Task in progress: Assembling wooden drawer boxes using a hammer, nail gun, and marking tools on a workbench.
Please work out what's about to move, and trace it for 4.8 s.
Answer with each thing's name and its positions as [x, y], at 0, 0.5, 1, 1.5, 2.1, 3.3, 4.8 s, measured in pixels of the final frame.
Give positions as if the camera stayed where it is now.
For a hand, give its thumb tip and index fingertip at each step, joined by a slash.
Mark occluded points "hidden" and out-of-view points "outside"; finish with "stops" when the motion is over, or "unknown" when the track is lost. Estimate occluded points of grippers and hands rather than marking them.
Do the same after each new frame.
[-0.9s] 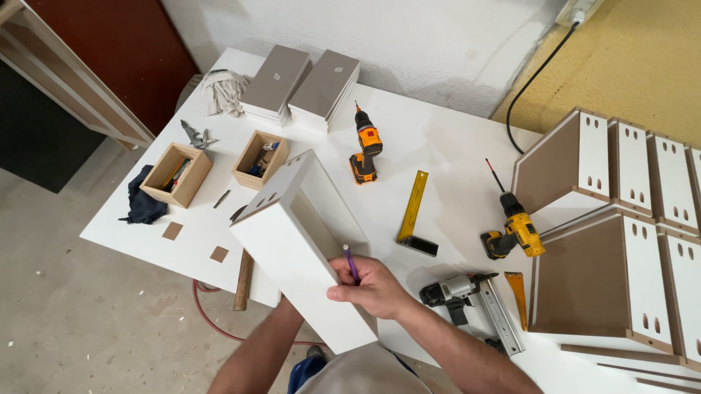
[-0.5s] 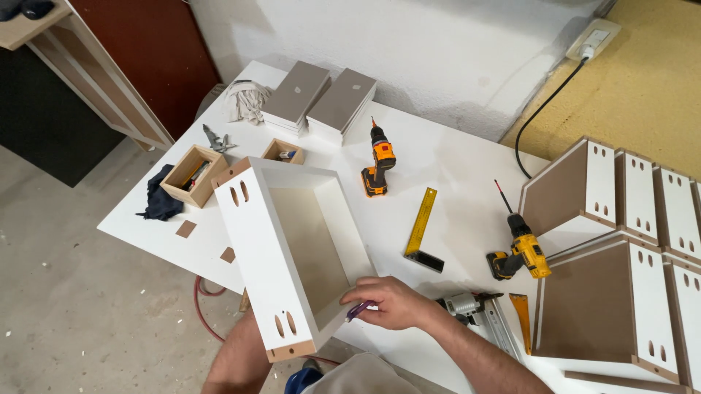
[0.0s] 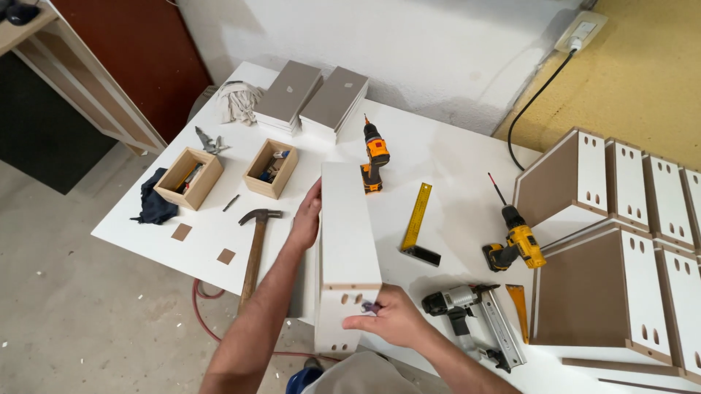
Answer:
white drawer box: [346, 257] [365, 271] [365, 264] stops
purple pen: [370, 308] [375, 346] [390, 345] [434, 312] [393, 279] [395, 277] [388, 224]
gray L-shaped marking guide: [298, 287] [298, 287] [307, 264] [307, 248] [375, 249] [362, 243] [350, 254]
left hand: [315, 198]/[323, 181] [346, 215]/[349, 205] [315, 237]/[301, 233] [292, 257]/[297, 264] [338, 253]/[335, 241] [344, 253]/[336, 241] [351, 263]/[335, 241]
right hand: [344, 325]/[345, 307] [359, 342]/[360, 327] [367, 355]/[383, 334] [416, 311]/[408, 312] [376, 283]/[378, 266] [378, 285]/[381, 266] [371, 211]/[369, 207]

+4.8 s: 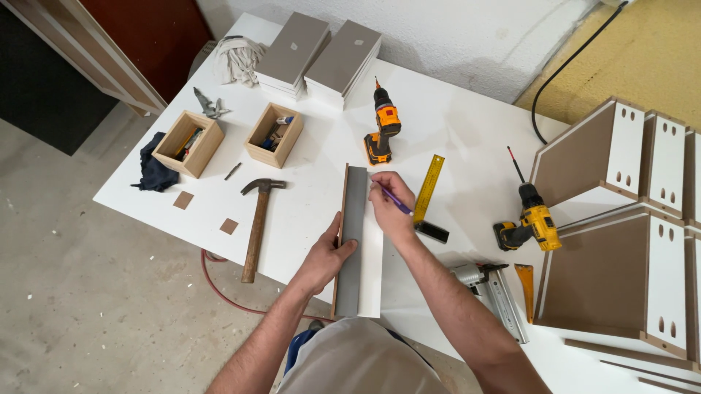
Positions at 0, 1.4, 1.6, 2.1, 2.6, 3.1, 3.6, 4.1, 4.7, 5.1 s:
white drawer box: [369, 250] [369, 250] [369, 250] [369, 250] [369, 250] [369, 250] [359, 244] outside outside [384, 368]
purple pen: [394, 199] [385, 247] [386, 287] [397, 302] [400, 288] [391, 258] [395, 264] [395, 264] [395, 264] hidden
gray L-shaped marking guide: [350, 242] [349, 240] [351, 239] [350, 239] [285, 230] [301, 225] [296, 216] stops
left hand: [353, 240]/[338, 214] [353, 240]/[338, 214] [352, 240]/[338, 214] [350, 238]/[337, 213] [282, 227]/[280, 220] [299, 224]/[288, 213] [291, 329]/[291, 325] outside outside [337, 319]/[335, 306]
right hand: [377, 184]/[376, 180] [369, 245]/[367, 237] [368, 286]/[365, 280] [376, 310]/[373, 310] [397, 297]/[400, 316] [385, 290]/[391, 278] [352, 312]/[352, 290] outside outside [395, 347]/[396, 328]

